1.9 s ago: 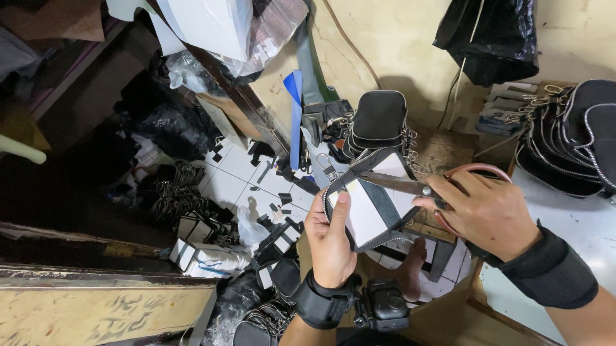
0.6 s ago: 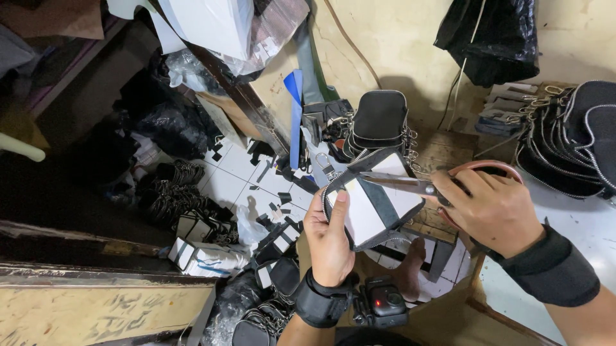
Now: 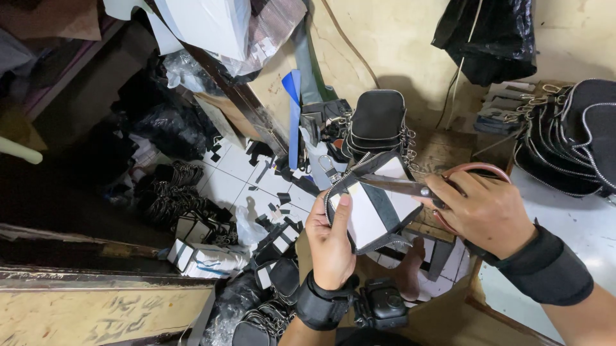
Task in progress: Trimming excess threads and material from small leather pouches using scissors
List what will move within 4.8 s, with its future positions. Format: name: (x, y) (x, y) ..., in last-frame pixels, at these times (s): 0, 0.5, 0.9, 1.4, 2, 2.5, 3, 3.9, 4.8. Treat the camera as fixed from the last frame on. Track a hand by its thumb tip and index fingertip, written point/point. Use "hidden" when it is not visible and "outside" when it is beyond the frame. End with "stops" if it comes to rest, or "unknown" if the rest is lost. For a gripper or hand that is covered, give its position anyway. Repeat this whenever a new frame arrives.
large scissors with reddish handles: (427, 192) (440, 185) (435, 188) (433, 188) (437, 183) (430, 202) (422, 207) (416, 208) (422, 201)
black zippered pouch with white lining: (375, 201) (369, 198) (366, 197) (371, 199) (368, 198) (333, 179) (329, 177) (333, 178) (324, 181)
left hand: (344, 200)/(349, 189) (332, 198)/(337, 190) (331, 200)/(335, 192) (337, 202)/(338, 192) (333, 199)/(336, 190) (299, 188)/(299, 174) (290, 186)/(296, 173) (295, 187)/(300, 174) (285, 194)/(288, 179)
right hand: (432, 196)/(432, 173) (431, 194)/(450, 174) (431, 192)/(445, 175) (429, 194)/(440, 176) (426, 196)/(446, 175) (429, 210)/(434, 188) (429, 209)/(427, 187) (423, 213)/(420, 192) (420, 206)/(431, 187)

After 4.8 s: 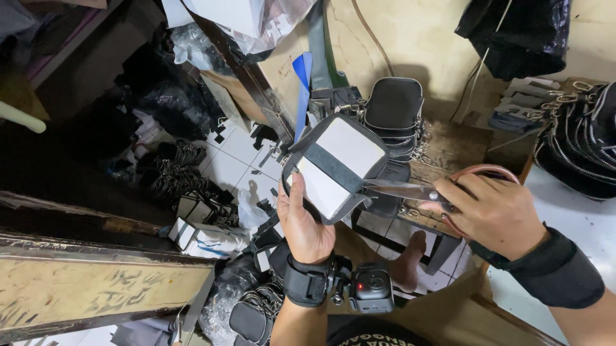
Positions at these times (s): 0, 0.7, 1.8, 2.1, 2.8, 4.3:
large scissors with reddish handles: (434, 195) (448, 184) (586, 161) outside outside (514, 167)
black zippered pouch with white lining: (334, 168) (329, 165) (390, 194) (398, 219) stops
black zippered pouch with white lining: outside outside outside outside outside (450, 186)
left hand: (294, 180)/(297, 165) (293, 176)/(296, 163) (383, 240)/(404, 206) (485, 202)/(499, 170) (556, 219)/(612, 204) (416, 171)/(424, 154)
right hand: (431, 200)/(445, 181) (434, 194)/(462, 181) (545, 160)/(592, 141) outside outside (488, 177)/(492, 160)

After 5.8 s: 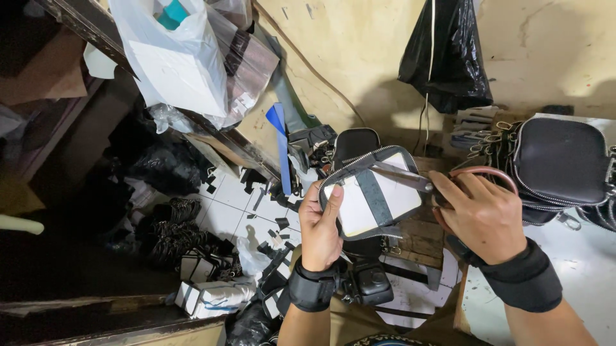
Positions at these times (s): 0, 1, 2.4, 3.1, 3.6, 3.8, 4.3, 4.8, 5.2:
black zippered pouch with white lining: (373, 195) (372, 198) (371, 198) (373, 203) (372, 203) (372, 203) (374, 209) (373, 207) (373, 198)
right hand: (445, 192)/(435, 168) (441, 193)/(432, 171) (447, 199)/(433, 174) (430, 193)/(428, 177) (428, 195)/(430, 178) (423, 195)/(426, 182) (435, 193)/(428, 179) (432, 192)/(439, 176) (415, 199)/(419, 187)

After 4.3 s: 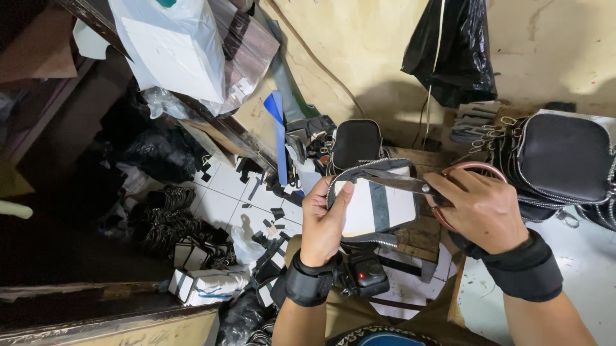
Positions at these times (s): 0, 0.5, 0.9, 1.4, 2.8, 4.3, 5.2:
large scissors with reddish handles: (426, 188) (439, 180) (433, 179) (433, 186) (430, 188) (418, 199) (411, 199)
black zippered pouch with white lining: (377, 203) (376, 201) (376, 192) (331, 162) (323, 165) (312, 165) (312, 165)
left hand: (349, 189)/(352, 182) (344, 186)/(348, 180) (340, 182)/(346, 175) (313, 176)/(315, 161) (307, 188)/(304, 171) (300, 185)/(301, 170) (300, 186)/(303, 171)
right hand: (439, 189)/(432, 174) (436, 188)/(444, 172) (418, 194)/(422, 182) (413, 200)/(432, 174) (425, 184)/(443, 192) (412, 197)/(424, 192) (419, 200)/(415, 181)

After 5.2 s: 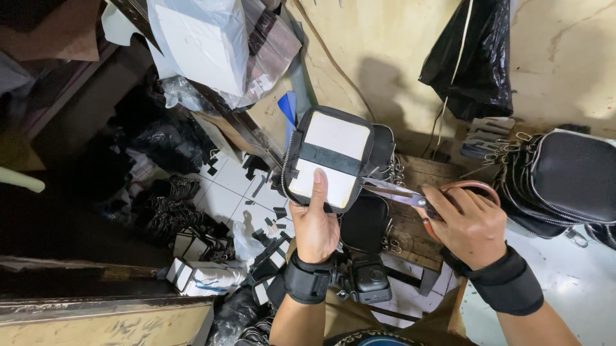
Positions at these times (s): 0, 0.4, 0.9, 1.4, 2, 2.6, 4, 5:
large scissors with reddish handles: (423, 202) (419, 203) (427, 196) (426, 201) (421, 199) (475, 179) (473, 176) (502, 172)
black zippered pouch with white lining: (329, 160) (334, 161) (332, 161) (332, 162) (337, 163) (410, 188) (398, 186) (365, 210)
left hand: (316, 179)/(319, 165) (321, 175)/(316, 161) (319, 176)/(317, 164) (321, 182)/(322, 169) (331, 176)/(329, 168) (399, 206)/(415, 192) (350, 204)/(350, 196) (325, 238)/(322, 237)
right hand: (430, 204)/(429, 185) (428, 204)/(422, 190) (424, 204)/(440, 207) (419, 204)/(434, 191) (417, 203)/(429, 194) (454, 184)/(451, 170) (447, 182)/(450, 170) (476, 176)/(479, 164)

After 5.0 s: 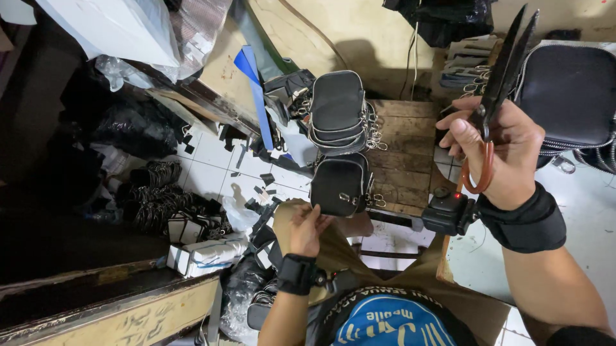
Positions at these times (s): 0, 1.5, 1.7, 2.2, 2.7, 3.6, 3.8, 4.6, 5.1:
large scissors with reddish handles: (486, 115) outside outside (535, 104) (469, 130) (427, 150) (427, 151) (419, 155) (414, 165)
black zippered pouch with white lining: (568, 93) (547, 93) (584, 79) (428, 114) (386, 168) (367, 171) (368, 171) (368, 173) (357, 168)
left hand: (315, 209)/(311, 208) (506, 142)/(513, 131) (482, 96)/(508, 69) (358, 141)/(351, 127) (345, 167)/(350, 157) (333, 175)/(334, 156) (333, 176)/(335, 159) (336, 177)/(338, 164) (331, 168)/(334, 159)
right hand: (456, 125)/(460, 109) outside outside (506, 109)/(500, 96) (443, 149)/(454, 121) (444, 160)/(434, 130) (442, 156)/(431, 130) (433, 162)/(424, 141) (427, 171)/(419, 150)

